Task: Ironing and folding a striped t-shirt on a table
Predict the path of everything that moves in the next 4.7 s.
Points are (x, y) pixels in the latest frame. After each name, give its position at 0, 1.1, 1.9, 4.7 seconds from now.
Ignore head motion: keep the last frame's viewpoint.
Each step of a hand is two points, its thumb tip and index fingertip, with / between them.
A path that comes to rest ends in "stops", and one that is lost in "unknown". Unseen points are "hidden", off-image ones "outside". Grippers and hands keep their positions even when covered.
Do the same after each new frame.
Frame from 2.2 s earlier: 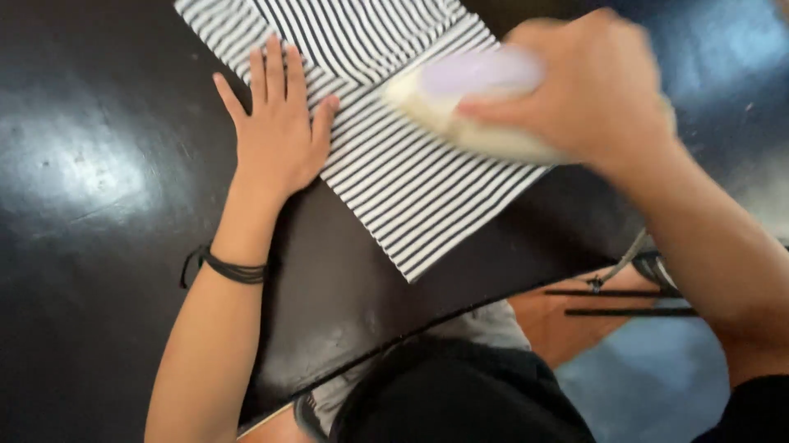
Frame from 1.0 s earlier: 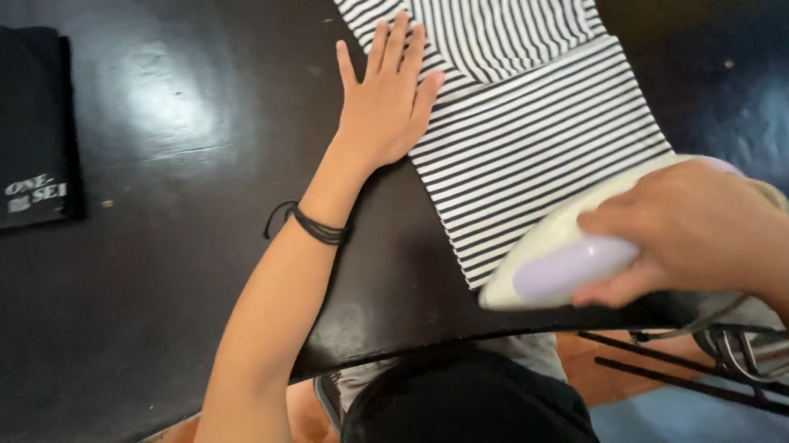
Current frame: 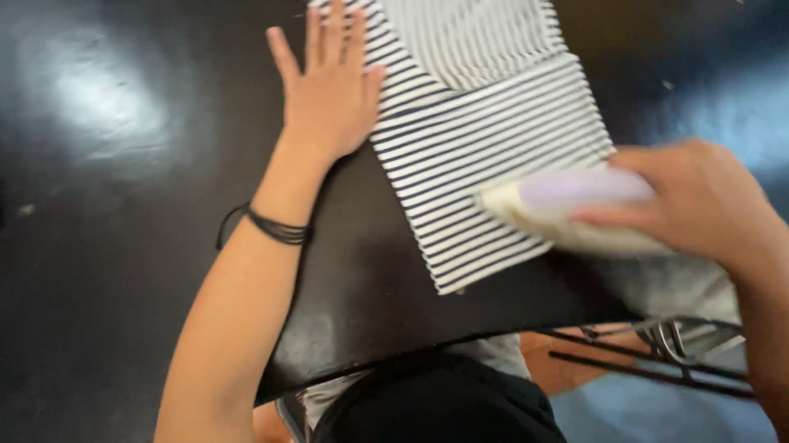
white and lavender clothes iron: (592, 212) (636, 112) (635, 152) outside
left hand: (380, 64)/(358, 8) (381, 62)/(358, 4) (379, 64)/(357, 7) (310, 23)/outside
right hand: (576, 225)/(625, 205) (625, 58)/(687, 80) (607, 128)/(657, 124) (686, 104)/(687, 98)

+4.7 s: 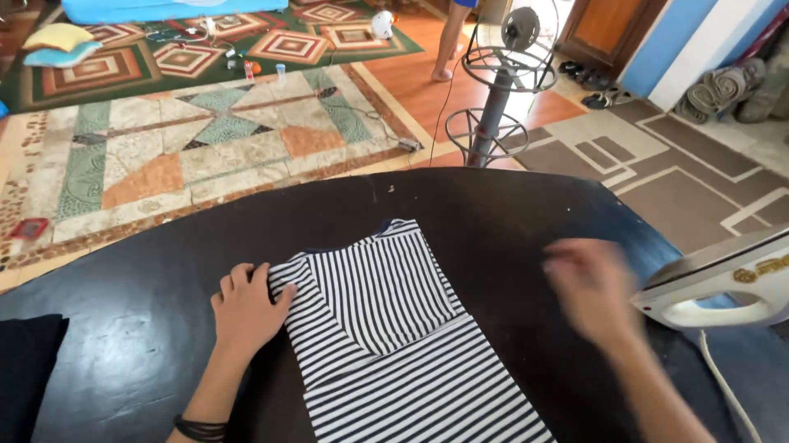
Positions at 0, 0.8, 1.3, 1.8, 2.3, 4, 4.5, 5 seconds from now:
white and lavender clothes iron: (730, 285) (730, 285) (730, 285) (730, 285) (730, 285) (730, 285) (730, 285) (676, 244)
navy and white striped t-shirt: (392, 357) (378, 309) (413, 361) (417, 359) (421, 359) (422, 315) stops
left hand: (290, 285)/(266, 268) (260, 233)/(249, 231) outside outside (358, 441)/(351, 437) (380, 342)/(354, 305) (364, 360)/(340, 316) (366, 363)/(353, 319)
right hand: (570, 282)/(569, 278) (407, 193)/(412, 178) (519, 355)/(504, 355) (515, 344)/(504, 342) (537, 347)/(526, 347) (453, 356)/(446, 298) unknown

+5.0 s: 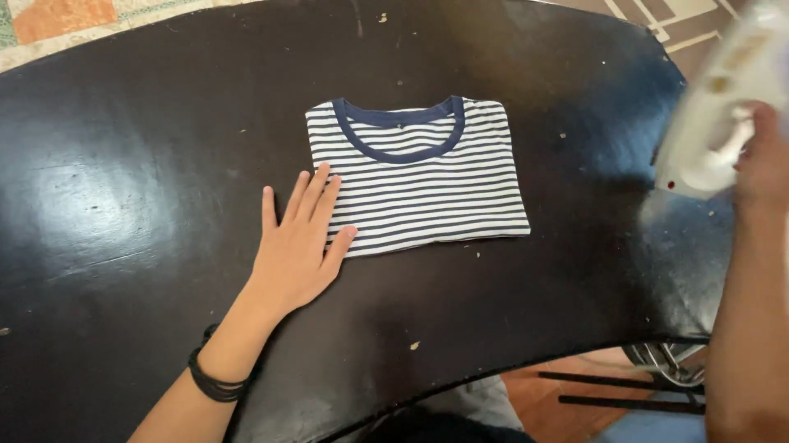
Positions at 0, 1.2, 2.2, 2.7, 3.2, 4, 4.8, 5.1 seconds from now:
white and lavender clothes iron: (724, 108) (383, 163) (464, 232) (457, 217) (563, 190) (476, 103) (438, 213) (422, 214)
left hand: (351, 224)/(336, 177) (256, 192)/(256, 164) (340, 221)/(340, 176) (338, 223)/(341, 179) (342, 225)/(337, 176) (341, 238)/(333, 188) (337, 238)/(321, 184) (325, 231)/(321, 183)
right hand: (756, 144)/(744, 119) (349, 139)/(389, 112) (489, 223)/(504, 190) (443, 233)/(447, 190) (538, 152)/(581, 163) (472, 49)/(519, 71) (473, 218)/(498, 186) (488, 233)/(520, 207)

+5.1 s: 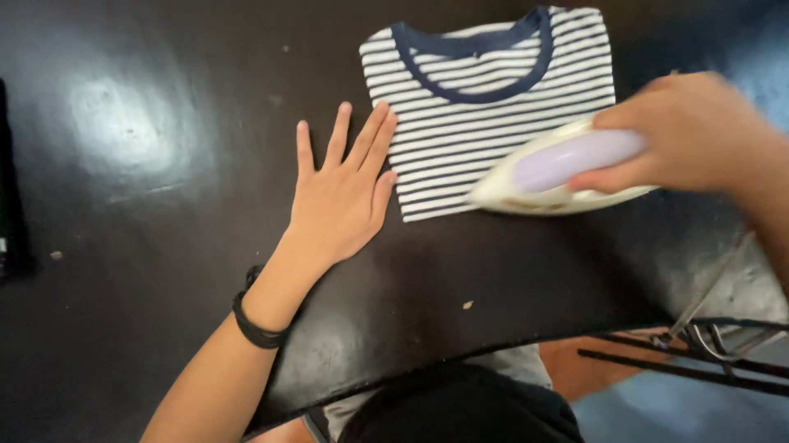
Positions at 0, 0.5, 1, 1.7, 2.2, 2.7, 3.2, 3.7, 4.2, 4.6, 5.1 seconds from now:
white and lavender clothes iron: (577, 166) (559, 154) (498, 174) (451, 56) (470, 68) (492, 187) (668, 147) (578, 49) (568, 110) (560, 160) (537, 181)
navy and white striped t-shirt: (493, 113) (493, 113) (493, 113) (493, 113) (493, 113) (480, 107) (483, 137) stops
left hand: (393, 174)/(392, 117) (391, 171)/(394, 116) (323, 136)/(337, 99) (396, 186)/(396, 178) (334, 163)/(358, 165) (381, 108)/(389, 67) (424, 135)/(383, 75) (427, 156)/(374, 101) (420, 158)/(368, 102) (409, 158)/(367, 95) (407, 159)/(367, 96)
right hand: (576, 188)/(620, 159) (560, 169)/(618, 141) (486, 199)/(539, 170) (411, 2)/outside (436, 30)/(498, 37) (468, 214)/(516, 170) (652, 111)/(703, 127) outside/(621, 5) unknown

